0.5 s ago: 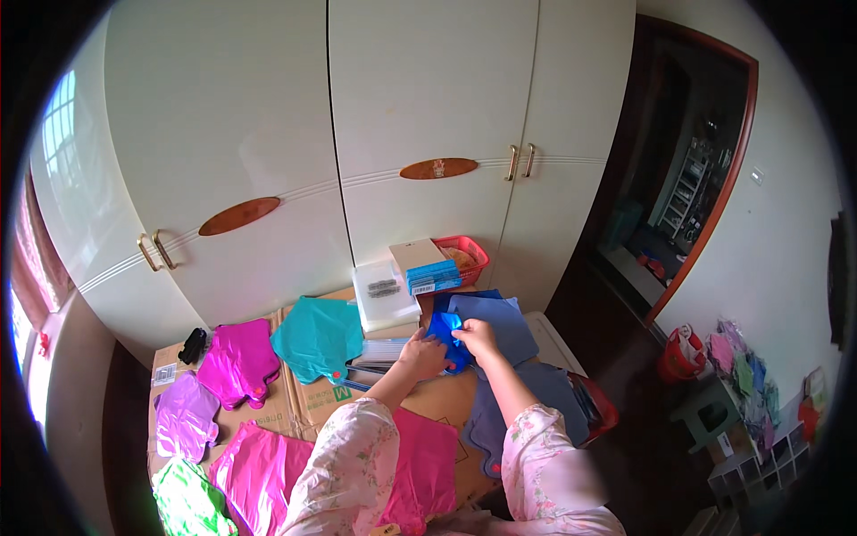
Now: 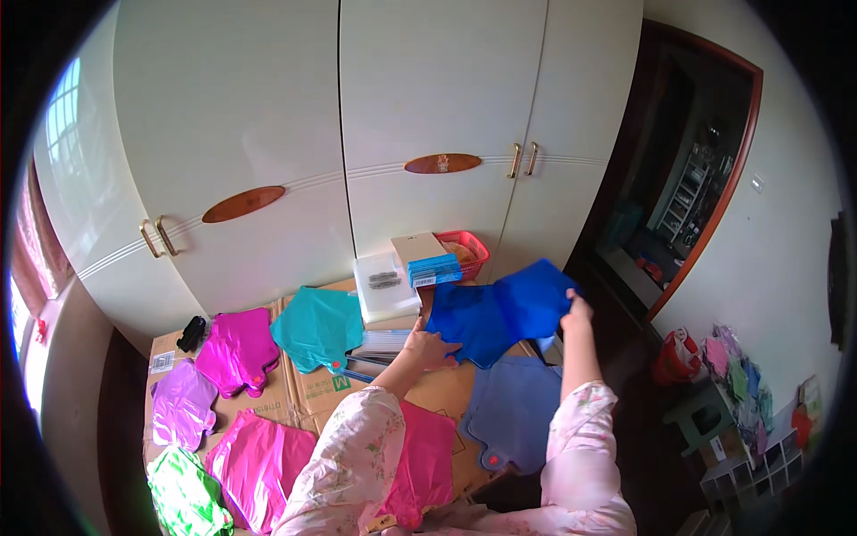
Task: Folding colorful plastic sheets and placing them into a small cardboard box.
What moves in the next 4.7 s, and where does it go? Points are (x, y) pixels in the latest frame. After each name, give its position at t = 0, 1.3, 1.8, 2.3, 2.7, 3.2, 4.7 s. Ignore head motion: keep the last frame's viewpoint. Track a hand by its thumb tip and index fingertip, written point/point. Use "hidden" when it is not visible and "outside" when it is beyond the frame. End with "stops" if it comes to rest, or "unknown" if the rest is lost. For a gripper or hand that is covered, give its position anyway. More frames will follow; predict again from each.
bunch of star-shaped foil sheets with a light blue top sheet: (533, 299) (330, 319) (329, 316) (329, 312) (320, 301) (350, 241) (251, 342)
left hand: (456, 366)/(459, 346) (301, 386)/(297, 374) (307, 377)/(302, 361) (310, 367)/(303, 356) (322, 356)/(315, 343) (332, 362)/(325, 334) (236, 401)/(229, 387)
right hand: (567, 288)/(569, 289) (320, 365)/(321, 362) (316, 355)/(317, 350) (314, 348)/(321, 344) (326, 306)/(331, 309) (375, 202)/(376, 207) (242, 382)/(242, 379)

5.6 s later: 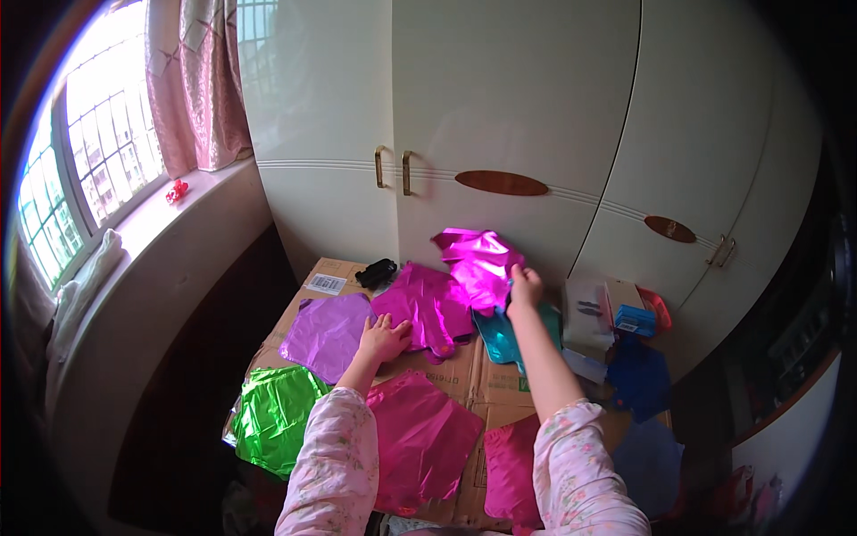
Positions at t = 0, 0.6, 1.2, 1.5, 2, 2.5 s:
bunch of star-shaped foil sheets with a light blue top sheet: (481, 267) (390, 240) (348, 326) (351, 325) (355, 323) (394, 263)
left hand: (410, 340)/(408, 320) (341, 356)/(334, 337) (318, 373)/(310, 361) (318, 375)/(316, 368) (329, 365)/(305, 340) (333, 370)/(310, 339)
right hand: (515, 263)/(514, 273) (373, 275)/(376, 275) (348, 378)/(344, 372) (347, 364)/(346, 360) (350, 350)/(352, 346) (403, 238)/(406, 236)

